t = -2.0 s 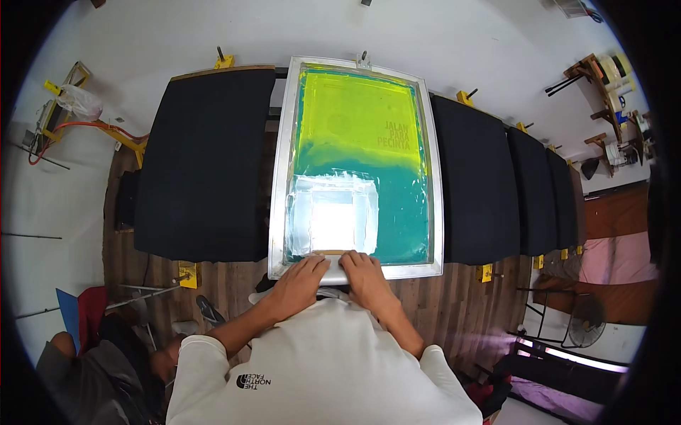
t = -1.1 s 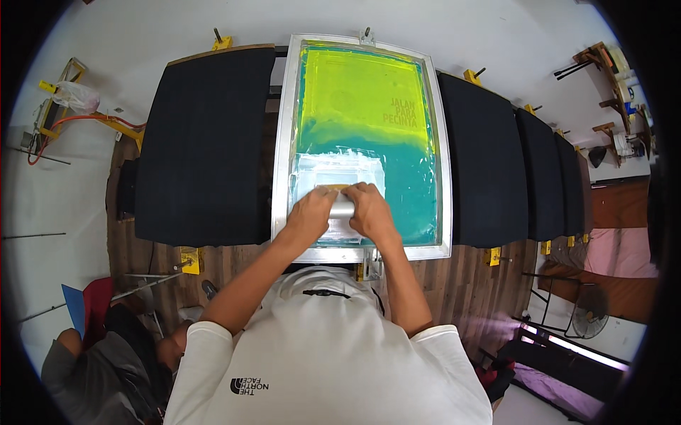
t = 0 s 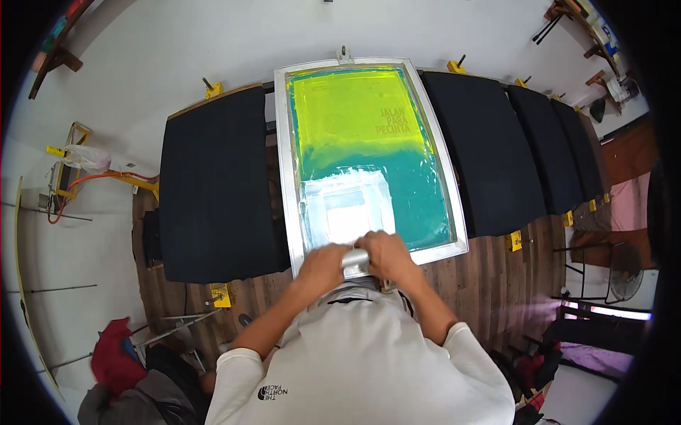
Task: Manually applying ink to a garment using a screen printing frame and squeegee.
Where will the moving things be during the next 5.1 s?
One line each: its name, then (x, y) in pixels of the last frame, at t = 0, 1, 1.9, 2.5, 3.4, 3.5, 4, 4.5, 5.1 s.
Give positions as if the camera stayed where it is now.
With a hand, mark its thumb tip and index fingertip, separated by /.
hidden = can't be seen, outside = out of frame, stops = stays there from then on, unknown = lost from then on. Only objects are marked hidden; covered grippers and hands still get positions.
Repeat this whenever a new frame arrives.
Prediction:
squeegee with aluminum handle: (354, 258) (356, 248) (353, 247) (335, 191) (343, 235) (344, 242) (353, 260) stops
left hand: (339, 266)/(350, 250) (338, 255)/(347, 242) (335, 256)/(347, 239) (321, 200)/(331, 186) (329, 244)/(340, 227) (330, 252)/(341, 234) (343, 285)/(347, 253) (343, 273)/(323, 242) (286, 245)/(288, 250)
right hand: (372, 261)/(359, 244) (372, 254)/(364, 243) (369, 254)/(360, 239) (353, 198)/(345, 188) (360, 237)/(355, 231) (361, 243)/(356, 238) (376, 285)/(368, 257) (458, 226)/(464, 213) (455, 232)/(464, 222)

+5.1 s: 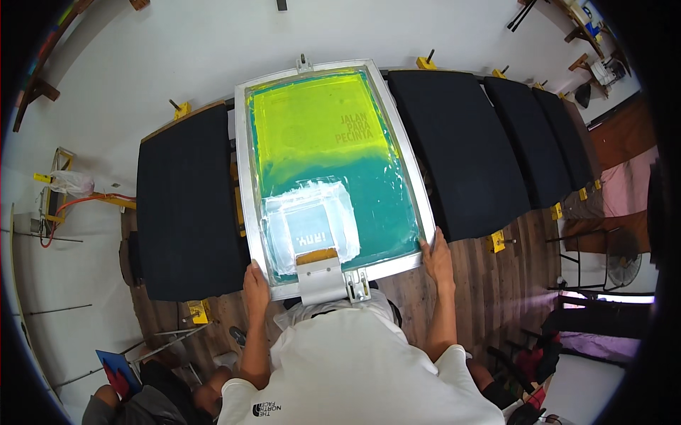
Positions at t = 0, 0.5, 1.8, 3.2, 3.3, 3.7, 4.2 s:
left hand: (254, 263)/(259, 267) (254, 262)/(260, 269) (252, 261)/(258, 269) (239, 265)/(248, 271) (237, 266)/(246, 271) (234, 267)/(244, 272) (224, 269)/(237, 275)
right hand: (428, 237)/(438, 226) (436, 230)/(434, 225) (441, 226)/(437, 227) (443, 223)/(437, 236) (443, 222)/(438, 236) (449, 224)/(444, 238) (459, 227)/(455, 249)

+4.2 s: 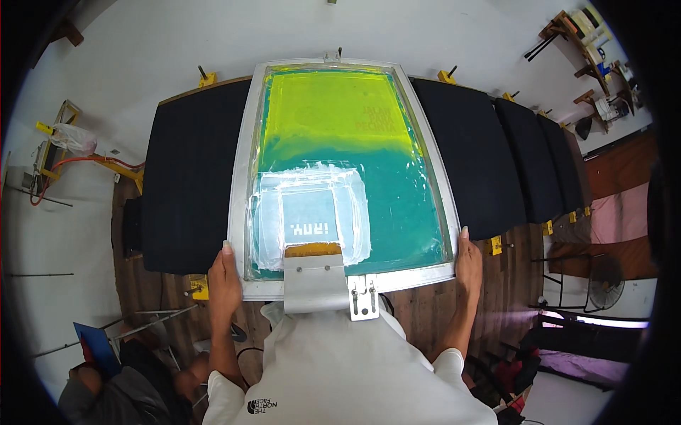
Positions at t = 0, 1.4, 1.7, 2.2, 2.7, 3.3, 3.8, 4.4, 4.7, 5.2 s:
squeegee with aluminum handle: (315, 278) (315, 278) (315, 278) (315, 278) (315, 278) (315, 278) (315, 278) (319, 268) (311, 224) (318, 262)
left hand: (225, 246)/(235, 254) (224, 245)/(228, 244) (226, 247)/(230, 243) (230, 252)/(235, 252) (231, 254)/(233, 254) (228, 257)/(234, 259) (310, 289)/(299, 245) (305, 273)/(315, 249) (296, 233)/(310, 219) (302, 273)/(316, 247)
right hand: (466, 229)/(457, 251) (443, 235)/(428, 245) (441, 231)/(427, 241) (442, 229)/(430, 243) (437, 228)/(425, 240) (438, 228)/(427, 241) (353, 302)/(352, 260) (336, 274)/(330, 255) (331, 236)/(323, 225) (340, 266)/(328, 251)

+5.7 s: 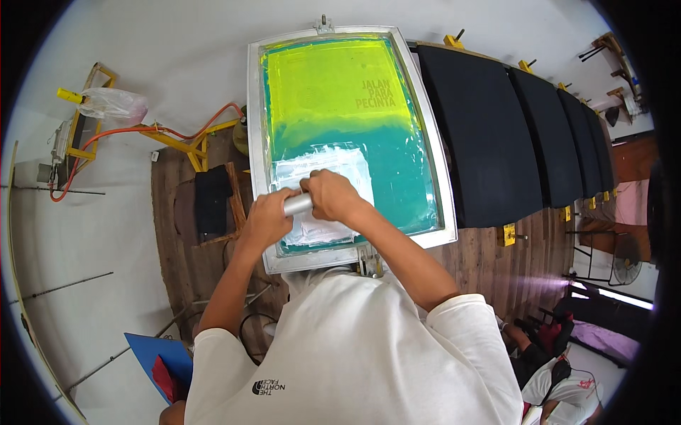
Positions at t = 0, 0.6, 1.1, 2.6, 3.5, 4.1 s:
squeegee with aluminum handle: (298, 204) (326, 184) (342, 218) (333, 249) (319, 200) (321, 217)
left hand: (288, 213)/(297, 194) (312, 194)/(323, 178) (320, 221)/(338, 211) (316, 258)/(328, 235) (303, 210)/(314, 188) (306, 226)/(316, 205)
right hand: (316, 207)/(308, 194) (346, 189)/(335, 177) (357, 227)/(351, 211) (355, 257)/(343, 238) (339, 202)/(331, 188) (341, 218)/(326, 205)

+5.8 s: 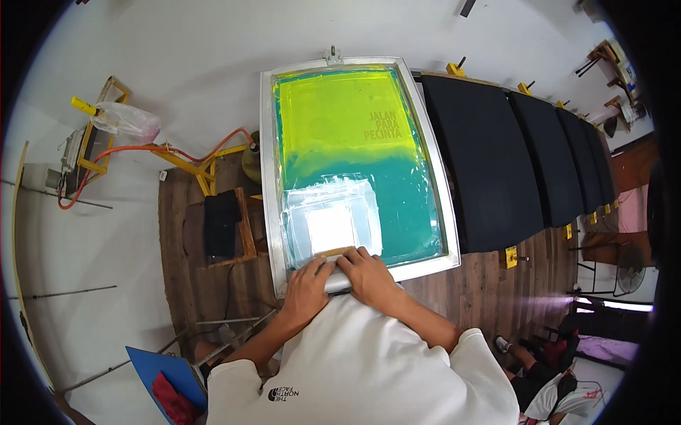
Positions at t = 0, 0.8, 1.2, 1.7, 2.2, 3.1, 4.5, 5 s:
squeegee with aluminum handle: (336, 271) (338, 263) (332, 244) (328, 223) (333, 240) (329, 228) (335, 233) (330, 228)
left hand: (319, 283)/(329, 260) (322, 273)/(332, 251) (316, 261)/(328, 233) (313, 234)/(322, 210) (314, 250)/(325, 232) (310, 236)/(322, 215) (316, 249)/(329, 225) (314, 238)/(325, 215)
right hand: (352, 276)/(342, 264) (356, 266)/(345, 252) (353, 253)/(341, 237) (348, 224)/(336, 212) (350, 249)/(338, 231) (345, 232)/(336, 217) (352, 245)/(344, 228) (349, 233)/(340, 218)

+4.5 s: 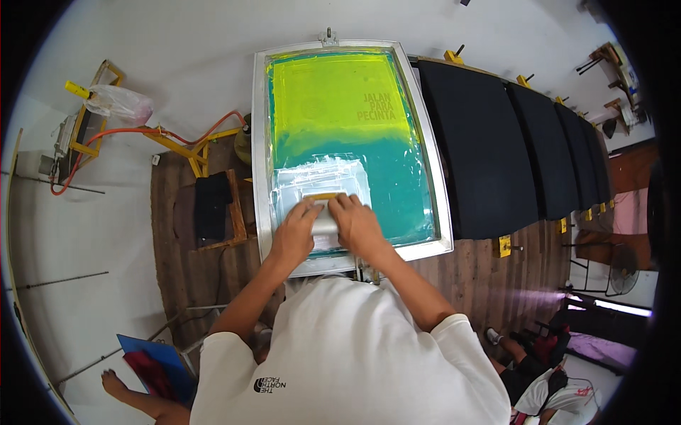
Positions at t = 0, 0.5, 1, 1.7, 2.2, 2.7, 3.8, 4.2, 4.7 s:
squeegee with aluminum handle: (325, 215) (320, 209) (328, 219) (322, 221) (319, 213) (317, 204) (315, 209) (324, 242) (315, 194)
left hand: (305, 230)/(319, 206) (303, 219)/(315, 197) (310, 229)/(322, 204) (304, 238)/(315, 213) (301, 232)/(313, 206) (301, 214)/(311, 194) (300, 219)/(312, 205) (303, 260)/(316, 235) (300, 204)/(312, 187)
right hand: (342, 227)/(334, 210) (340, 215)/(330, 200) (346, 226)/(334, 209) (338, 231)/(326, 215) (337, 227)/(325, 208) (335, 212)/(326, 196) (335, 221)/(330, 208) (340, 253)/(329, 235) (333, 203)/(325, 189)

